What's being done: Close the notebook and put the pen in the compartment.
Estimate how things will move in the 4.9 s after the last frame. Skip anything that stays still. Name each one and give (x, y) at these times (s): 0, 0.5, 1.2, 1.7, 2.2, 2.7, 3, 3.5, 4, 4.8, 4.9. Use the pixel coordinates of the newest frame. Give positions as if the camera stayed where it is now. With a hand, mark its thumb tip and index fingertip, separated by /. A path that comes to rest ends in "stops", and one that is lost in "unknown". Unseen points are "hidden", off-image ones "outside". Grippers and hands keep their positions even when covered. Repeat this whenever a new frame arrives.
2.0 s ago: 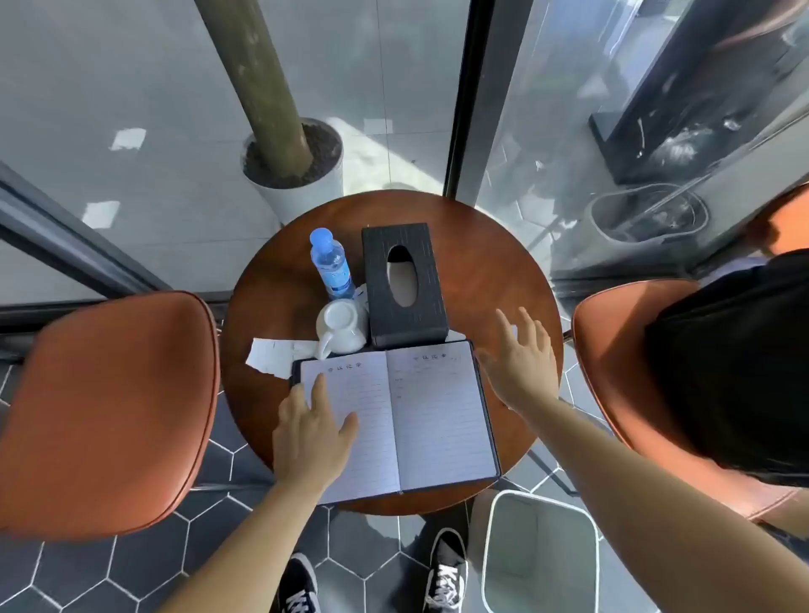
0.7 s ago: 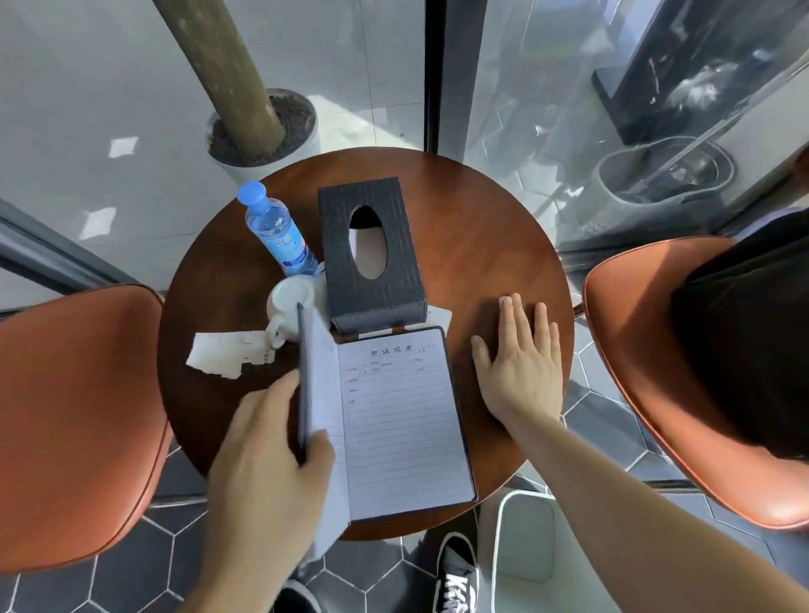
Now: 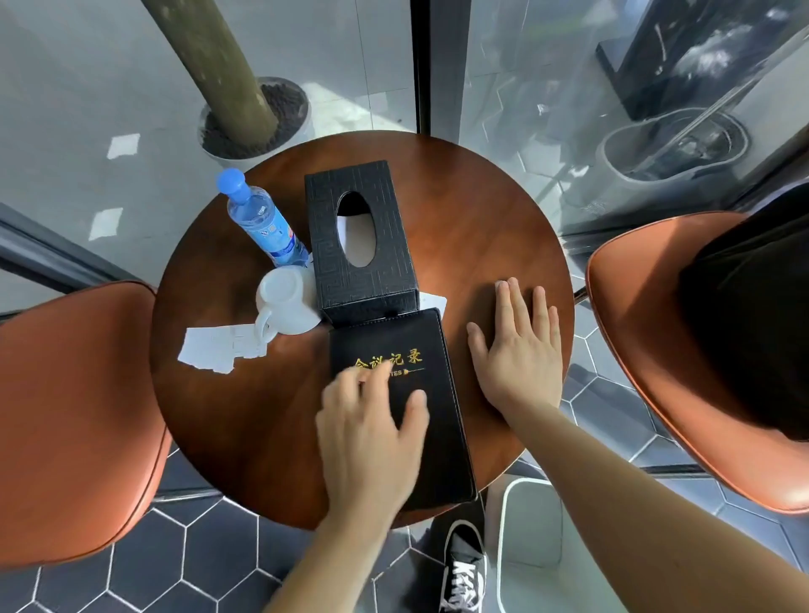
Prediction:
black notebook with gold lettering: (404, 411) (401, 415) (383, 390) (377, 394) (381, 398) (381, 407) (377, 414) (366, 420) (371, 414) (382, 401) (382, 396)
clear pen: hidden hidden (529, 299) (461, 316) (461, 322) (400, 326) (358, 347) (319, 361) (329, 346) (327, 343) hidden
left hand: (419, 392)/(388, 365) (388, 370)/(324, 343) (334, 366)/(311, 311) (298, 375)/(291, 341) (289, 375)/(287, 369) (290, 380)/(290, 369) (293, 390)/(295, 371) (293, 405)/(284, 367) (292, 397)/(283, 368) (304, 388)/(303, 324) (303, 384)/(299, 326)
right hand: (478, 322)/(509, 285) (477, 321)/(507, 284) (531, 320)/(536, 283) (453, 312)/(450, 275) (450, 341)/(448, 322) (403, 337)/(399, 276) (357, 350)/(338, 309) (332, 363)/(304, 337) (342, 338)/(321, 326) (390, 379)/(395, 300) (389, 393)/(413, 292)

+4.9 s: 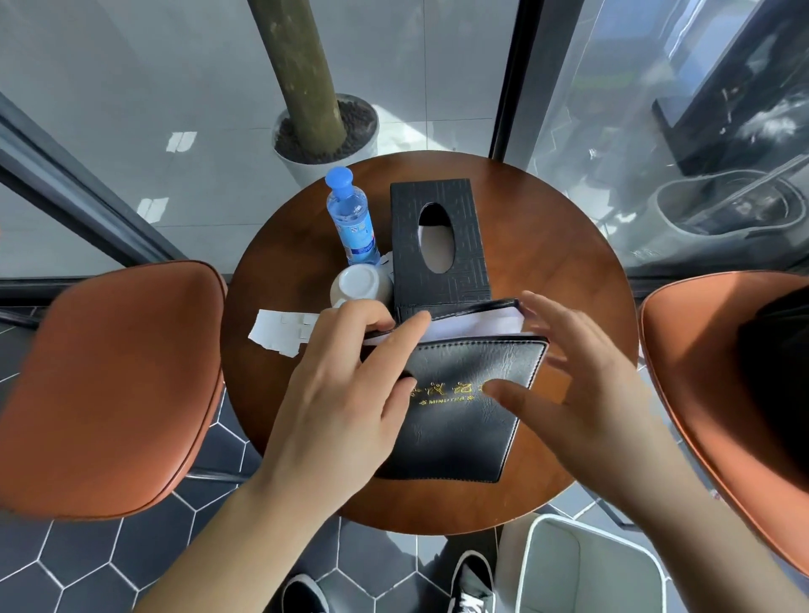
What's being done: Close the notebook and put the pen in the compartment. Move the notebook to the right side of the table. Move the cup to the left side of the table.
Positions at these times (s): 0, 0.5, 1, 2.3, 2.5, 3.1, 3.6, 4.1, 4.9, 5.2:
black notebook with gold lettering: (455, 398) (444, 399) (439, 398) (587, 390) (600, 354) (566, 290) (562, 276) (555, 253) stops
left hand: (398, 371)/(407, 315) (391, 373)/(399, 318) (388, 368)/(400, 323) (512, 374)/(502, 347) (477, 399)/(453, 356) (473, 405)/(449, 358) (473, 404)/(447, 359) (473, 405)/(449, 356) (358, 328)/(330, 305) (339, 311)/(332, 323)
right hand: (484, 391)/(514, 299) (473, 387)/(478, 344) (467, 386)/(486, 347) (629, 365)/(625, 344) (639, 329)/(638, 316) (593, 255)/(591, 251) (557, 324)/(560, 292) (551, 298)/(549, 269) (540, 371)/(554, 360) (540, 373)/(554, 359)

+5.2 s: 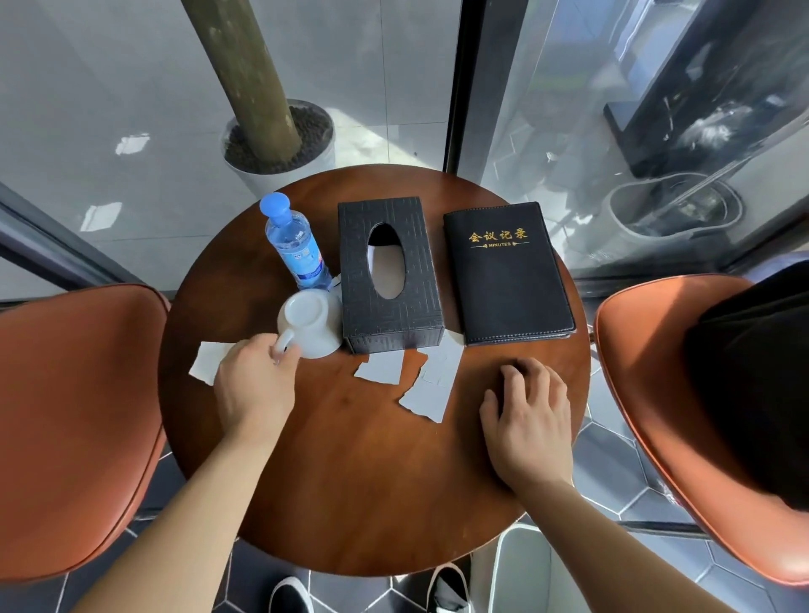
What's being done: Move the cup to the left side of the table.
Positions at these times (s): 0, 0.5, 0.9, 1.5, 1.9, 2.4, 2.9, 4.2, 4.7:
white cup: (311, 324) (300, 327) (387, 404) (377, 410) (344, 404) (341, 408) (283, 388) (185, 309) (185, 311)
left hand: (288, 342)/(281, 354) (281, 369)/(287, 370) (373, 444)/(387, 443) (360, 455)/(373, 455) (343, 454)/(350, 453) (346, 461)/(340, 464) (264, 434)/(268, 424) (178, 342)/(179, 336) (184, 374)/(170, 366)
right hand: (497, 394)/(511, 379) (497, 394)/(511, 378) (497, 393)/(512, 379) (496, 392)/(511, 378) (498, 391)/(512, 377) (496, 391)/(511, 378) (468, 385)/(503, 375) (472, 394)/(512, 375) (472, 394)/(511, 375)

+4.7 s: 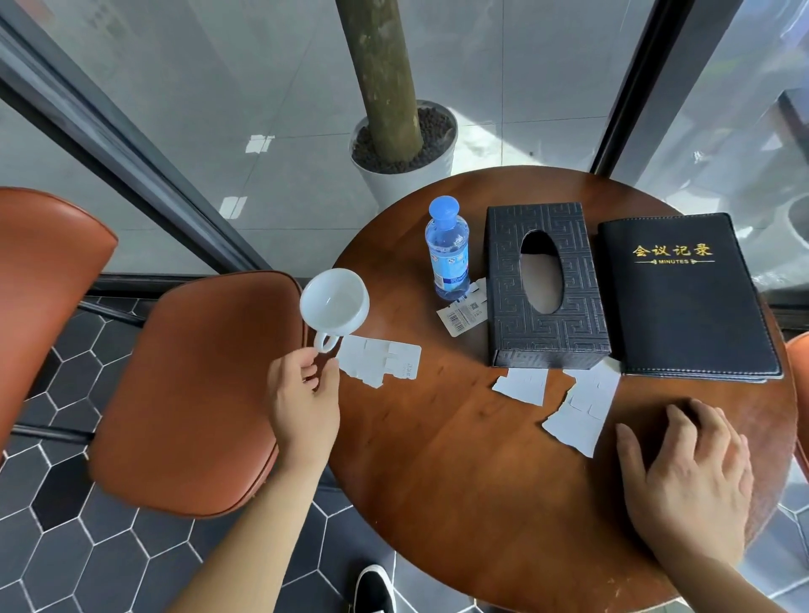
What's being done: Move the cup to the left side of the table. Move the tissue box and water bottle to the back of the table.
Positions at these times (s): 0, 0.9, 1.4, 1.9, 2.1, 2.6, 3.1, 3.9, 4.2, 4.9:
water bottle with blue cap: (447, 250) (447, 250) (447, 250) (447, 250) (447, 249) (425, 260) (436, 267) (433, 207) (442, 199) (444, 171)
black tissue box: (545, 286) (545, 286) (545, 286) (545, 286) (542, 283) (513, 284) (515, 294) (528, 206) (541, 197) (546, 190)
left hand: (331, 363)/(319, 354) (326, 350)/(326, 361) (322, 359)/(310, 356) (441, 288)/(392, 245) (461, 263)/(433, 217) (443, 276)/(423, 243) (455, 287)/(432, 250) (452, 217)/(430, 198) (460, 206)/(438, 188) (460, 180)/(441, 162)
right hand: (628, 431)/(677, 416) (629, 431)/(676, 416) (632, 430)/(677, 417) (580, 353)/(611, 303) (560, 288)/(602, 265) (527, 291)/(579, 267) (527, 247)/(537, 224) (575, 184)/(607, 183) (591, 177)/(624, 182) (594, 167)/(627, 175)

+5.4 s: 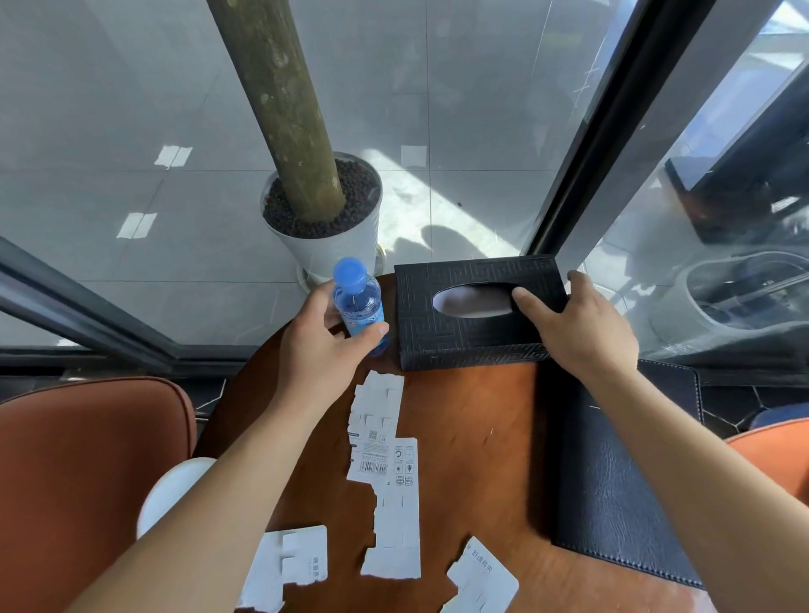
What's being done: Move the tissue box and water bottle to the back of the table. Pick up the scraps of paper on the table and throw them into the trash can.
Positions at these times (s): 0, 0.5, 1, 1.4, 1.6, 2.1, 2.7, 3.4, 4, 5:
water bottle with blue cap: (360, 307) (340, 298) stops
black tissue box: (478, 311) (468, 303) (466, 300) (458, 298) stops
torn white paper scrap: (283, 564) (283, 564) (283, 564) (283, 564) (283, 564) (283, 564) (283, 564) (283, 564) (337, 582) (371, 611)
notched white paper scrap: (480, 581) (480, 581) (480, 581) (480, 581) (480, 581) (480, 581) (480, 581) (480, 581) (467, 608) (495, 585)
left hand: (381, 327)/(354, 289) (359, 317)/(334, 289) (408, 345)/(386, 324) (395, 337)/(392, 329) (392, 337)/(390, 325) (384, 335)/(372, 324) (379, 338)/(370, 327) (363, 442)/(354, 414) outside/(389, 553) (380, 594)/(331, 506)
right hand: (520, 289)/(563, 287) (492, 320)/(528, 282) (493, 338)/(530, 285) (483, 334)/(526, 286) (484, 334)/(526, 290) (482, 336)/(529, 281) (480, 339)/(530, 281) (502, 384)/(523, 331) outside/(454, 566) outside/(513, 570)

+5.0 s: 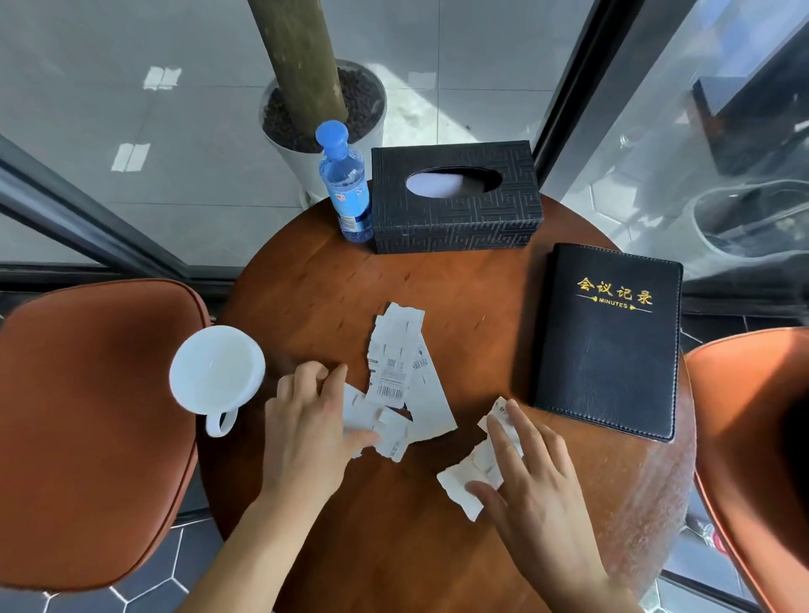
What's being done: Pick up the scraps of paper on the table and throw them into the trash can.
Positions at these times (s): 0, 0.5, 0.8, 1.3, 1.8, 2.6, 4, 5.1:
torn white paper scrap: (370, 423) (360, 441) (355, 437) (333, 445) (331, 444) (326, 433) (351, 428) outside
notched white paper scrap: (480, 465) (475, 481) (476, 486) (436, 477) (408, 434) (424, 390) (461, 434) outside
long paper scrap with printed icons: (427, 392) (427, 392) (427, 392) (427, 392) (425, 374) (435, 333) (490, 375) outside
paper scrap with barcode: (394, 354) (394, 354) (394, 354) (394, 354) (394, 354) (401, 352) (421, 446) outside
left hand: (379, 442)/(337, 376) (348, 436)/(340, 415) (344, 435)/(340, 430) (323, 441)/(310, 439) (320, 446)/(312, 446) (308, 435)/(309, 425) (331, 426)/(338, 418) (545, 592)/(550, 603)
right hand: (474, 500)/(494, 427) (471, 498)/(498, 435) (474, 495)/(491, 454) (448, 433)/(466, 417) (419, 423)/(449, 388) (446, 366)/(454, 370) (487, 417)/(501, 403) outside

